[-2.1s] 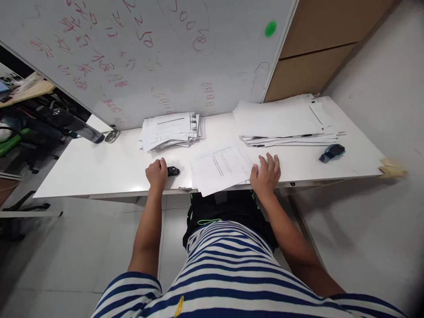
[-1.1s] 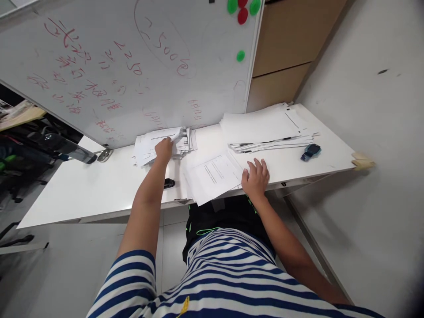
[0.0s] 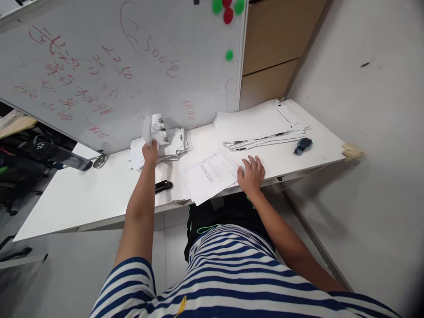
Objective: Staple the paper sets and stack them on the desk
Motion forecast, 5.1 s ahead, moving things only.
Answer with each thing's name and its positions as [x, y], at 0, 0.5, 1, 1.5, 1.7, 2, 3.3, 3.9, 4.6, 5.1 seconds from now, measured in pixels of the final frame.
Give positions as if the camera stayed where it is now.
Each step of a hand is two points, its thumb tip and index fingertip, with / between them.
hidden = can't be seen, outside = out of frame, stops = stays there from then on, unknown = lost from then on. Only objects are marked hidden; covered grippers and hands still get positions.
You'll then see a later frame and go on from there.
black stapler: [162, 186] [162, 186] [162, 186] [162, 186] [162, 186] [162, 186] [162, 186] [161, 187] [170, 192] [171, 192]
paper set with text and ink smudges: [154, 130] [200, 169] [204, 177] [203, 188] [205, 179] [203, 175] [204, 179] [218, 192] [204, 194] [209, 192]
left hand: [156, 140]/[158, 142] [175, 173]/[184, 164] [184, 191]/[189, 180] [179, 189]/[185, 186] [187, 189]/[185, 187] [191, 178]/[187, 179] [195, 180]/[194, 177] [165, 189]/[162, 182] [176, 194]/[174, 187] [176, 194]/[175, 187]
right hand: [241, 167]/[243, 160] [224, 179]/[218, 164] [215, 181]/[216, 176] [224, 182]/[220, 181] [222, 180]/[221, 179] [220, 170]/[217, 167] [218, 180]/[218, 180] [229, 192]/[231, 190] [217, 195]/[216, 187] [222, 193]/[220, 187]

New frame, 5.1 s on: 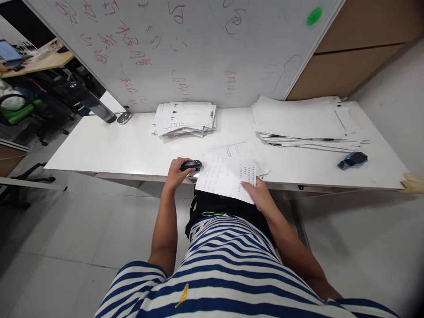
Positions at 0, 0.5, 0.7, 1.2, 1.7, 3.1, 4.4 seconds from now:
paper set with text and ink smudges: [227, 177] [220, 176] [219, 175] [219, 174] [237, 166] [240, 153] [240, 153]
left hand: [193, 168]/[193, 162] [191, 149]/[196, 150] [208, 149]/[206, 146] [199, 148]/[199, 141] [184, 167]/[183, 161] [168, 145]/[166, 139] [186, 122]/[187, 123]
right hand: [241, 181]/[239, 175] [234, 179]/[232, 173] [234, 179]/[231, 174] [232, 184]/[230, 179] [254, 172]/[252, 170] [266, 159]/[279, 147] [265, 158]/[273, 148]

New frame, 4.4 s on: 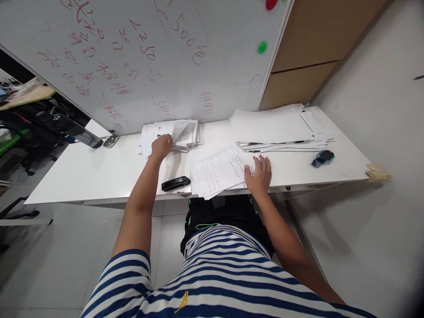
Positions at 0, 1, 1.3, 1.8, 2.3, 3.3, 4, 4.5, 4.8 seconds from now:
paper set with printed table: [169, 135] [230, 181] [229, 181] [227, 181] [222, 186] [219, 173] [218, 174] [220, 181] [211, 183]
left hand: [171, 141]/[172, 141] [207, 177]/[203, 185] [210, 183]/[208, 187] [191, 184]/[193, 174] [202, 185]/[200, 178] [207, 179]/[205, 178] [196, 182]/[194, 177] [178, 183]/[174, 179] [176, 183]/[172, 179]

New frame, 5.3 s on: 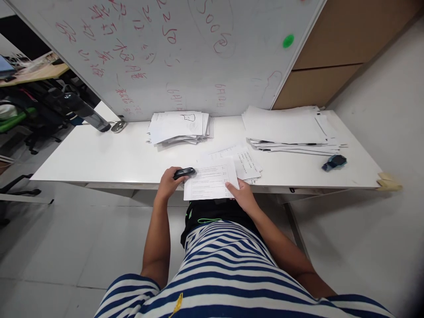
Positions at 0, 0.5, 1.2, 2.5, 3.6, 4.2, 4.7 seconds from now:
paper set with printed table: [211, 179] [209, 177] [210, 178] [210, 177] [221, 175] [227, 172] [231, 160]
left hand: [186, 176]/[183, 171] [186, 176]/[182, 170] [192, 149]/[191, 152] [200, 153]/[199, 151] [183, 167]/[183, 176] stops
right hand: [226, 182]/[224, 180] [224, 181]/[222, 180] [228, 181]/[225, 182] [229, 178]/[226, 175] [239, 170]/[235, 169] [251, 172]/[248, 170] [253, 162]/[253, 157]

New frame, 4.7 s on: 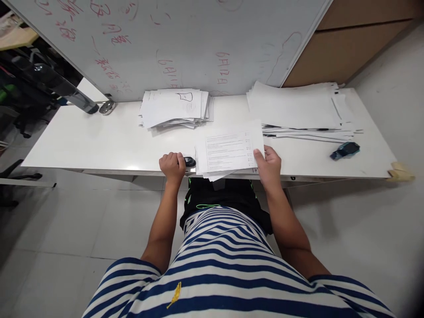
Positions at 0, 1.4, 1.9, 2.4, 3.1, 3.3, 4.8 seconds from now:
black stapler: [187, 162] [163, 156] stops
paper set with printed table: [231, 148] [229, 156] stops
paper set with line drawing: [172, 106] [175, 106] [167, 92] [230, 139] [229, 155] [226, 147] [229, 141]
left hand: [178, 154]/[179, 163] [171, 121]/[172, 119] [167, 104]/[165, 107] [209, 136]/[206, 129] [213, 151]/[211, 149] [206, 143]/[207, 152] [190, 143]/[197, 141]
right hand: [255, 150]/[255, 145] [258, 153]/[267, 143] [257, 153]/[266, 143] [259, 176]/[262, 146] [250, 157]/[262, 172] [241, 168]/[239, 166] [259, 144]/[257, 135]

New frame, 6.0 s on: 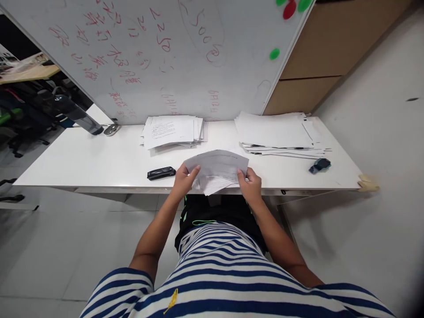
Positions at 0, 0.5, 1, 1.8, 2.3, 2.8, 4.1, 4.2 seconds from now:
black stapler: [162, 173] [168, 175] [175, 177] [172, 178] [177, 178] [170, 170] [164, 172] [164, 172]
paper set with line drawing: [216, 165] [216, 175] [203, 183] [200, 184] [204, 181] [223, 168] [223, 178] [223, 178]
paper set with printed diagram: [169, 130] [169, 130] [169, 130] [169, 130] [169, 130] [169, 130] [212, 132] [223, 146]
left hand: [198, 166]/[196, 163] [171, 176]/[169, 171] [179, 180]/[178, 174] [188, 160]/[182, 155] [173, 170]/[174, 177] [164, 162]/[165, 165] [188, 140]/[188, 132] [193, 146]/[192, 138]
right hand: [238, 171]/[238, 173] [234, 178]/[232, 175] [220, 183]/[217, 180] [215, 184]/[212, 181] [219, 178]/[217, 179] [243, 166]/[249, 158] [247, 172]/[254, 157] [242, 178]/[244, 163]

